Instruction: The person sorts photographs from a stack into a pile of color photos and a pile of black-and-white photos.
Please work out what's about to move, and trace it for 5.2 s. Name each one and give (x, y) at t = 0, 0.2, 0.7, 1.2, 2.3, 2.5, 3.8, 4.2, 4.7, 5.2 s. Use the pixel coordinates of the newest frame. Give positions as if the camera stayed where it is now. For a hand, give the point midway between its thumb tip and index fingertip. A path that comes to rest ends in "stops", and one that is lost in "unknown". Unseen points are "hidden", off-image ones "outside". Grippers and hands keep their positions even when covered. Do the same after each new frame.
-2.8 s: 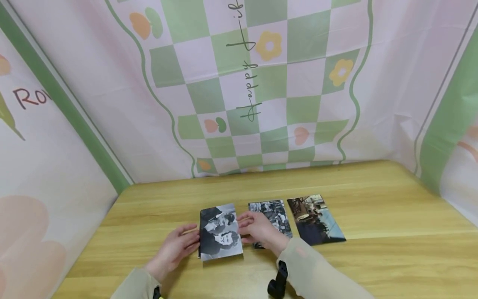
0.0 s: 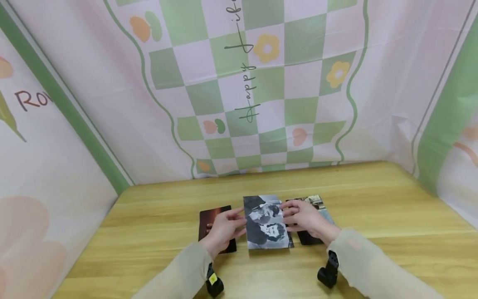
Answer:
left hand: (255, 213) (258, 215) (261, 219) (260, 221) (260, 222) (260, 222) (237, 225) (224, 226) (208, 229) (206, 233)
right hand: (291, 214) (293, 215) (293, 216) (291, 216) (293, 212) (292, 210) (268, 216) (259, 217) (251, 225) (244, 230)

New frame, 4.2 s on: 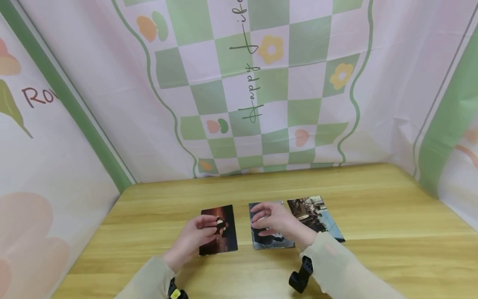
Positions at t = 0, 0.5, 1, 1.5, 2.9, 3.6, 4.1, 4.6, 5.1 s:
dark red color photo: (218, 229) (218, 229) (218, 229) (218, 229) (229, 227) (245, 228) (270, 228) (295, 221) (311, 217)
left hand: (226, 225) (210, 228) (208, 231) (208, 232) (220, 230) (237, 230) (261, 230) (287, 223) (302, 218)
right hand: (262, 217) (253, 225) (246, 229) (243, 231) (254, 224) (270, 226) (294, 227) (320, 219) (336, 216)

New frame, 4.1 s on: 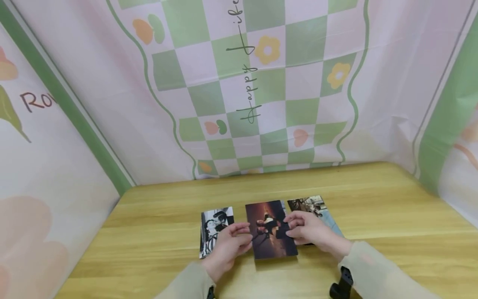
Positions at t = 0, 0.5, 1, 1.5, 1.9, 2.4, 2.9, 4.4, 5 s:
dark red color photo: (270, 228) (295, 221) (311, 217) (318, 217) (316, 217) stops
left hand: (261, 231) (287, 223) (302, 218) (305, 217) (303, 218) (303, 219) (302, 217) (253, 222) (219, 223)
right hand: (294, 227) (320, 219) (336, 216) (343, 215) (341, 216) (342, 216) (344, 214) (279, 220) (257, 220)

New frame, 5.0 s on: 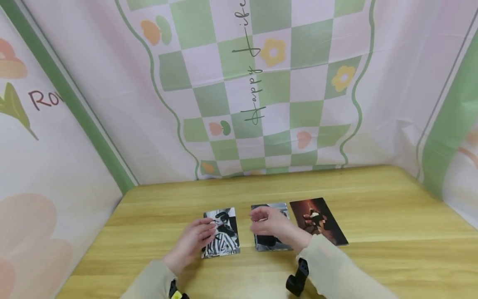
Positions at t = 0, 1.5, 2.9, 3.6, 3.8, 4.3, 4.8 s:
black-and-white photo of a couple with a striped shirt: (220, 232) (222, 232) (250, 231) (270, 225) stops
left hand: (221, 223) (210, 228) (239, 228) (260, 221) (262, 222) stops
right hand: (260, 221) (243, 222) (273, 223) (294, 221) stops

